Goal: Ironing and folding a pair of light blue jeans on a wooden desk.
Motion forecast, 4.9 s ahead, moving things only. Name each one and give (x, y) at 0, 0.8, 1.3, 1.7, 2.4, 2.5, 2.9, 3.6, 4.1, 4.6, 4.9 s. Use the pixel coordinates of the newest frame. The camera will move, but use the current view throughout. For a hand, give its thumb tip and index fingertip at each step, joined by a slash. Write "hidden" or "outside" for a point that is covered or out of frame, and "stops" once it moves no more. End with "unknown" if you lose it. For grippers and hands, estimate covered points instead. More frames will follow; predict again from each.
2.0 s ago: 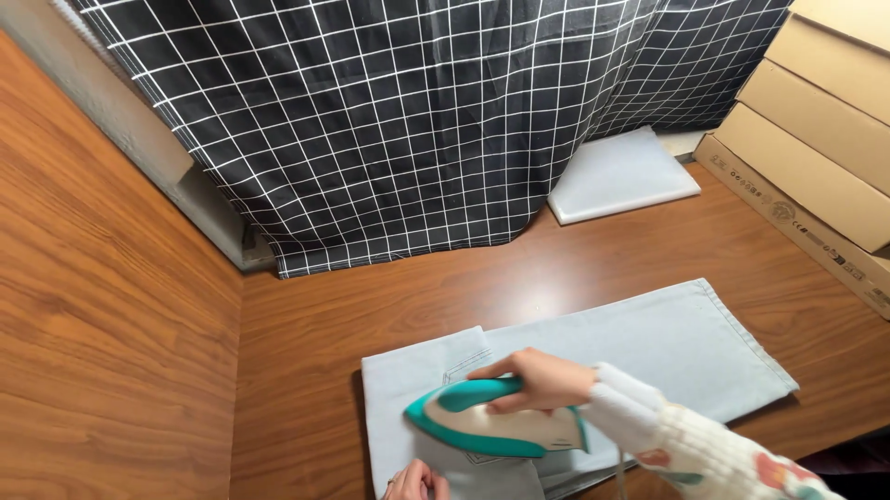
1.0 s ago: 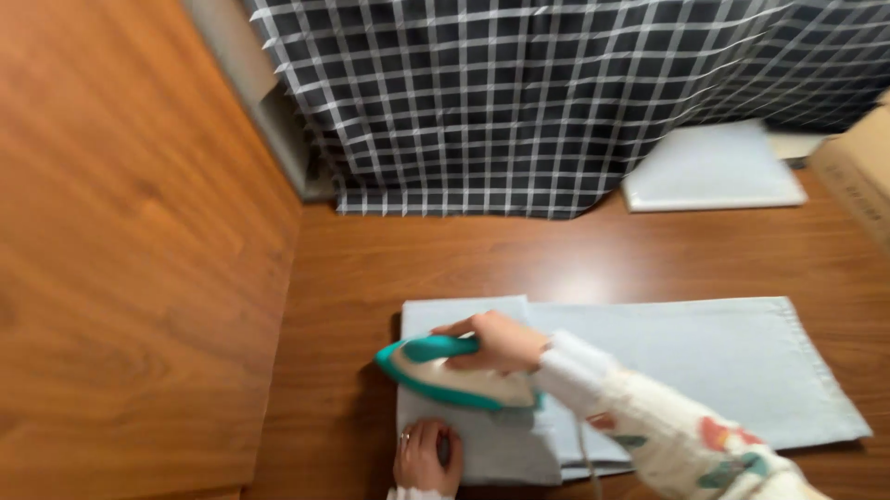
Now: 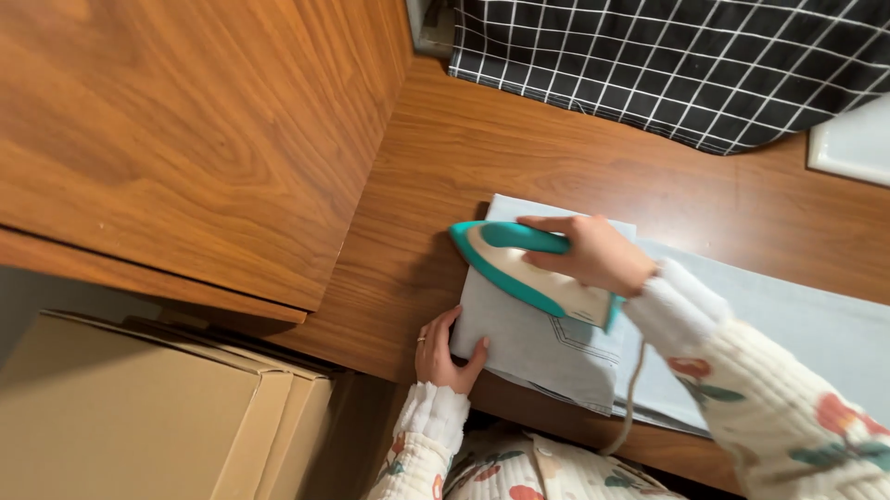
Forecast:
teal and white steam iron: (537, 272) (553, 238) (656, 269) (617, 257) (612, 259) (646, 275) (623, 271) (592, 278) (631, 312) (512, 291) (654, 338)
right hand: (534, 259)/(525, 225) (548, 220)/(541, 190) (658, 247)/(654, 222) (620, 244)/(612, 214) (611, 243)/(604, 230) (653, 266)/(642, 234) (636, 267)/(616, 228) (601, 273)/(576, 240) (651, 317)/(624, 273) (510, 282)/(498, 248) (683, 340)/(647, 292)

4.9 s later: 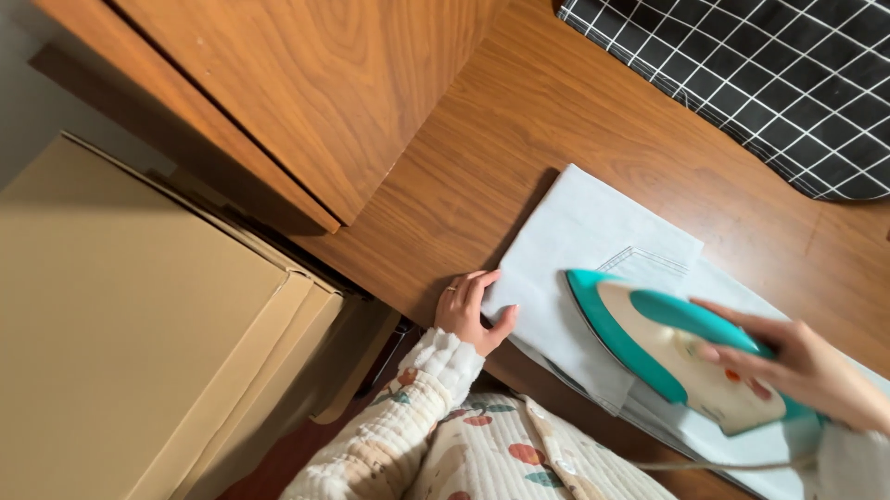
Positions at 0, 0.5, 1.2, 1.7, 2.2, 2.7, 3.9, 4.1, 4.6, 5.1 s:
teal and white steam iron: (684, 350) (652, 326) (642, 324) (664, 366) (564, 295) (682, 401) (669, 414) (648, 386) (534, 301) (638, 417)
left hand: (512, 305)/(499, 275) (516, 306)/(499, 278) (513, 307)/(491, 295) (509, 306)/(491, 295) (480, 303)/(481, 297) (480, 321)/(472, 301) (468, 305)/(451, 319) (467, 305)/(448, 321) (471, 303)/(448, 321) (462, 305)/(445, 320)
right hand: (717, 361)/(694, 304) (677, 337)/(651, 282) (661, 324)/(634, 276) (695, 366)/(660, 313) (561, 275)/(557, 237) (711, 407)/(696, 352) (684, 413)/(672, 355) (669, 392)/(651, 333) (517, 282)/(523, 245) (658, 431)/(646, 372)

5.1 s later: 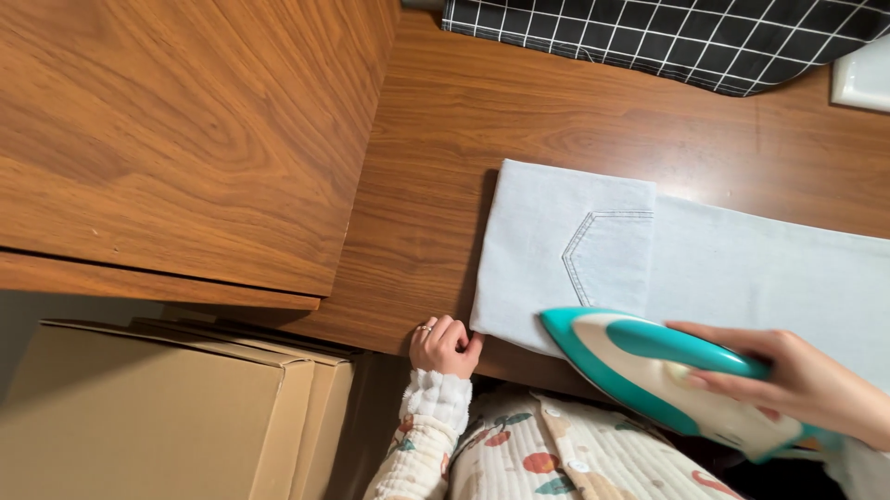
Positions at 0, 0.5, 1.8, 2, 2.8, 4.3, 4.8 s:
teal and white steam iron: (670, 378) (568, 333) (571, 280) (517, 256) (650, 284) (573, 195) (607, 206)
right hand: (693, 385)/(662, 330) (562, 332)/(545, 289) (564, 274)/(545, 238) (495, 247)/(485, 216) (661, 294)/(640, 250) (563, 186)/(560, 145) (600, 187)/(590, 152)

